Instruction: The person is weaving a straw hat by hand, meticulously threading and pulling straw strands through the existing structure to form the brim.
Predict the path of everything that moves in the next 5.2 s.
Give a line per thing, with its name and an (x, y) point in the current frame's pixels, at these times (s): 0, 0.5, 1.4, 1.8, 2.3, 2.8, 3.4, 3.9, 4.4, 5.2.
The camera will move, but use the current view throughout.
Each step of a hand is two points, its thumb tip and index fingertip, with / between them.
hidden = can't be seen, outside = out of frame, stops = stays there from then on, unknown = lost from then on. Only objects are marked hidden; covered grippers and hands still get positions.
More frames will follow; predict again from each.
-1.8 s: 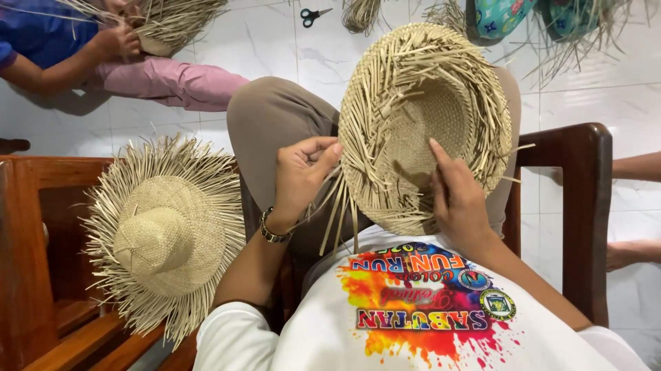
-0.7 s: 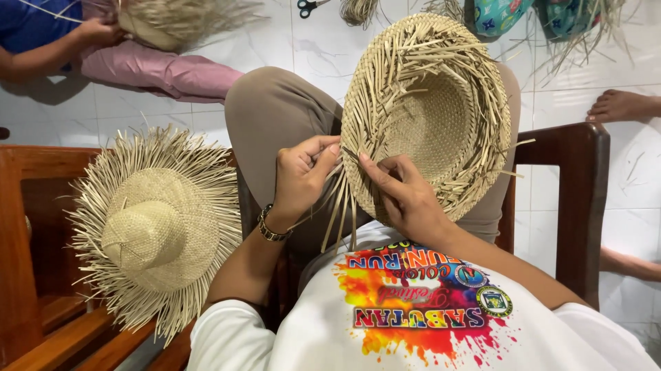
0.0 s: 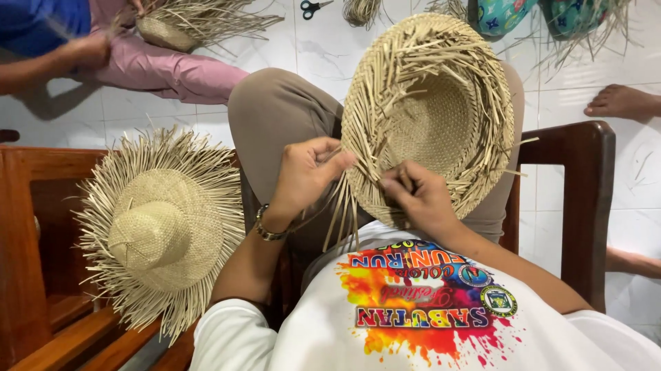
thin metal weaving tool: (405, 178) (384, 162) (366, 171) (365, 169) (365, 168) (363, 167) (365, 169) (363, 167) stops
left hand: (351, 151)/(352, 147) (345, 167)/(352, 164) (345, 161)/(351, 162) stops
right hand: (385, 184)/(404, 195) (363, 167)/(381, 166) (384, 195)/(376, 179) (384, 191)/(375, 175) (384, 190)/(373, 176) (379, 185)/(370, 172) (385, 190)/(372, 175) (381, 188)/(369, 176) (382, 183)/(370, 172) (381, 182)/(366, 169)

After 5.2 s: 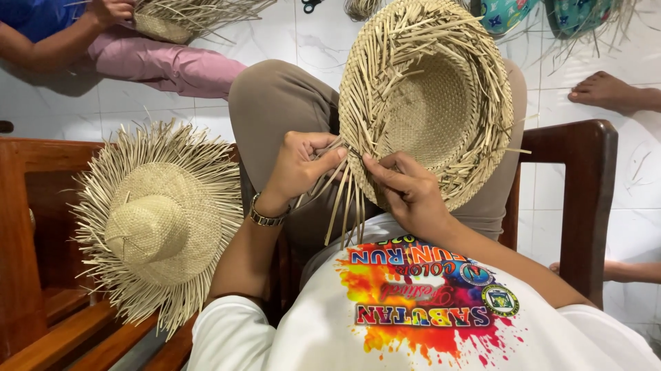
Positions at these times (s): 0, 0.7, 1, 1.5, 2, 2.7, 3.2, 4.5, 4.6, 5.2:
left hand: (343, 150)/(349, 150) (337, 141)/(347, 147) (340, 143)/(350, 149) (335, 142)/(346, 145) (343, 149)/(344, 167) (319, 164)/(326, 170) (330, 141)/(331, 139) (340, 148)/(341, 139) (342, 149)/(343, 141) (345, 148)/(343, 145)
right hand: (380, 175)/(365, 160) (379, 173)/(368, 160) (388, 177)/(369, 162) (375, 171)/(368, 154) (375, 160)/(360, 149) (365, 164)/(360, 143) (370, 166)/(365, 146) (364, 170)/(360, 157) (370, 172)/(363, 161) (373, 178)/(369, 170)

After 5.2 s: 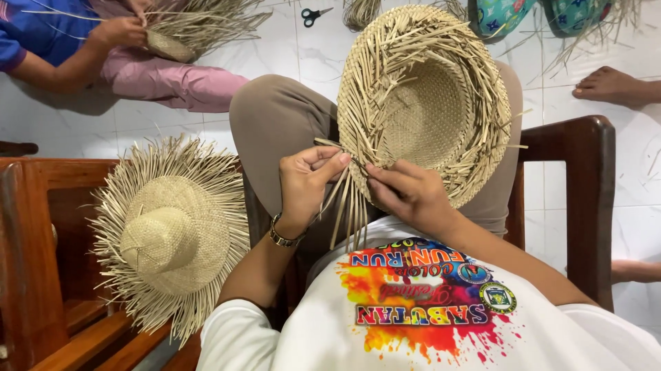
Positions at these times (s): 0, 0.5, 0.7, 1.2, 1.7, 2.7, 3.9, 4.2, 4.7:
thin metal weaving tool: (362, 164) (365, 164) (367, 170) (373, 170) (401, 187) hidden (366, 165) stops
right hand: (372, 182)/(368, 174) (382, 183)/(375, 170) (389, 181)/(378, 177) (388, 187)/(379, 175) (414, 200)/(403, 192) (408, 171)/(404, 147) (381, 184)/(372, 170) (377, 188)/(371, 163) (382, 193)/(372, 165)

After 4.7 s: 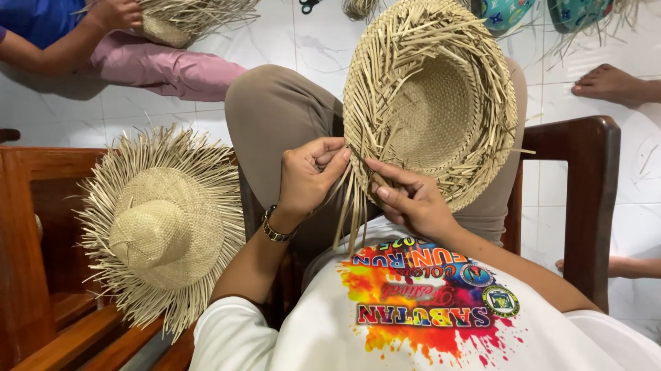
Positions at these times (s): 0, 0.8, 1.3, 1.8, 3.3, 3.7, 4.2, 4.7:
thin metal weaving tool: (362, 159) (372, 159) (366, 162) (372, 164) (432, 85) (432, 95) (420, 115) (431, 100)
left hand: (344, 153)/(344, 144) (348, 158)/(350, 147) (348, 159)/(352, 150) (344, 157)/(350, 149) (355, 168)/(358, 151) (354, 168)/(357, 152) stops
right hand: (381, 192)/(371, 163) (399, 180)/(378, 167) (396, 182)/(372, 171) (395, 186)/(383, 169) (389, 134)/(389, 123) (380, 125)/(388, 121) (387, 117)/(390, 119) (381, 137)/(392, 132)

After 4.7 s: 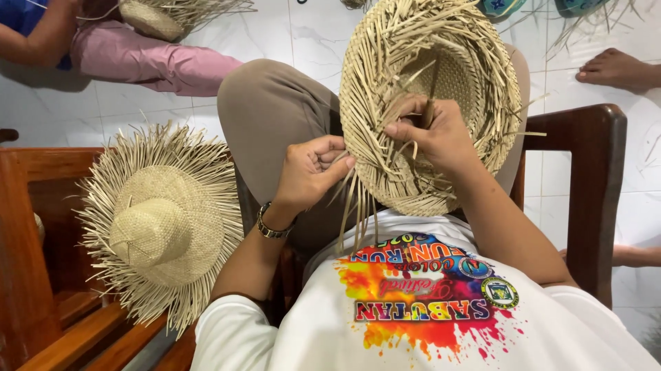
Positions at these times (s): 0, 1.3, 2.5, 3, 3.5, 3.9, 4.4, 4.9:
thin metal weaving tool: (431, 93) (428, 138) hidden hidden (382, 166) (385, 165) (382, 167) (376, 163)
right hand: (380, 131)/(391, 127) (410, 147)/(411, 154) (373, 170)/(393, 143) (436, 104)/(438, 77) (416, 188)/(393, 175) (422, 188)/(393, 172) (425, 188)/(390, 173) (399, 180)/(386, 172)

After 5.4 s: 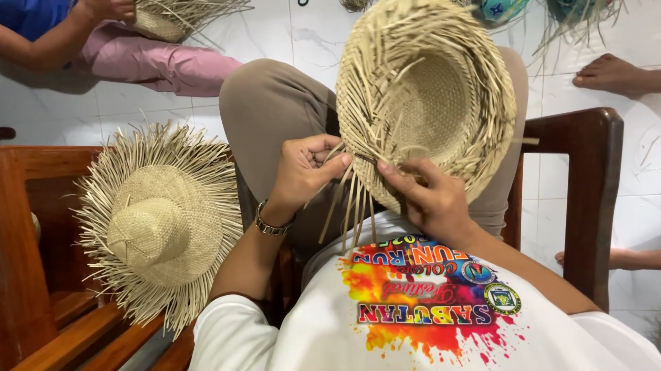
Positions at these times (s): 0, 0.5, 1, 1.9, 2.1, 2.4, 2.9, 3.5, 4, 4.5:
thin metal weaving tool: (372, 160) (368, 158) (368, 158) (361, 153) (357, 152) (350, 154) (353, 153) (347, 148) (352, 147) (354, 148)
left hand: (347, 157)/(349, 149) (348, 154)/(351, 151) (346, 151)/(353, 152) (343, 156)/(348, 161) (344, 158)/(346, 163) (328, 152)/(332, 155) (328, 157)/(331, 151) (335, 183)/(337, 184) (327, 138)/(327, 140) (330, 135)/(331, 137)
right hand: (398, 183)/(384, 172) (393, 180)/(376, 167) (389, 175)/(374, 164) (393, 165)/(372, 161) (377, 167)/(365, 157) (378, 169)/(361, 159) (374, 168)/(364, 157) (366, 167)/(358, 154) (373, 165)/(365, 149) (373, 167)/(364, 153)

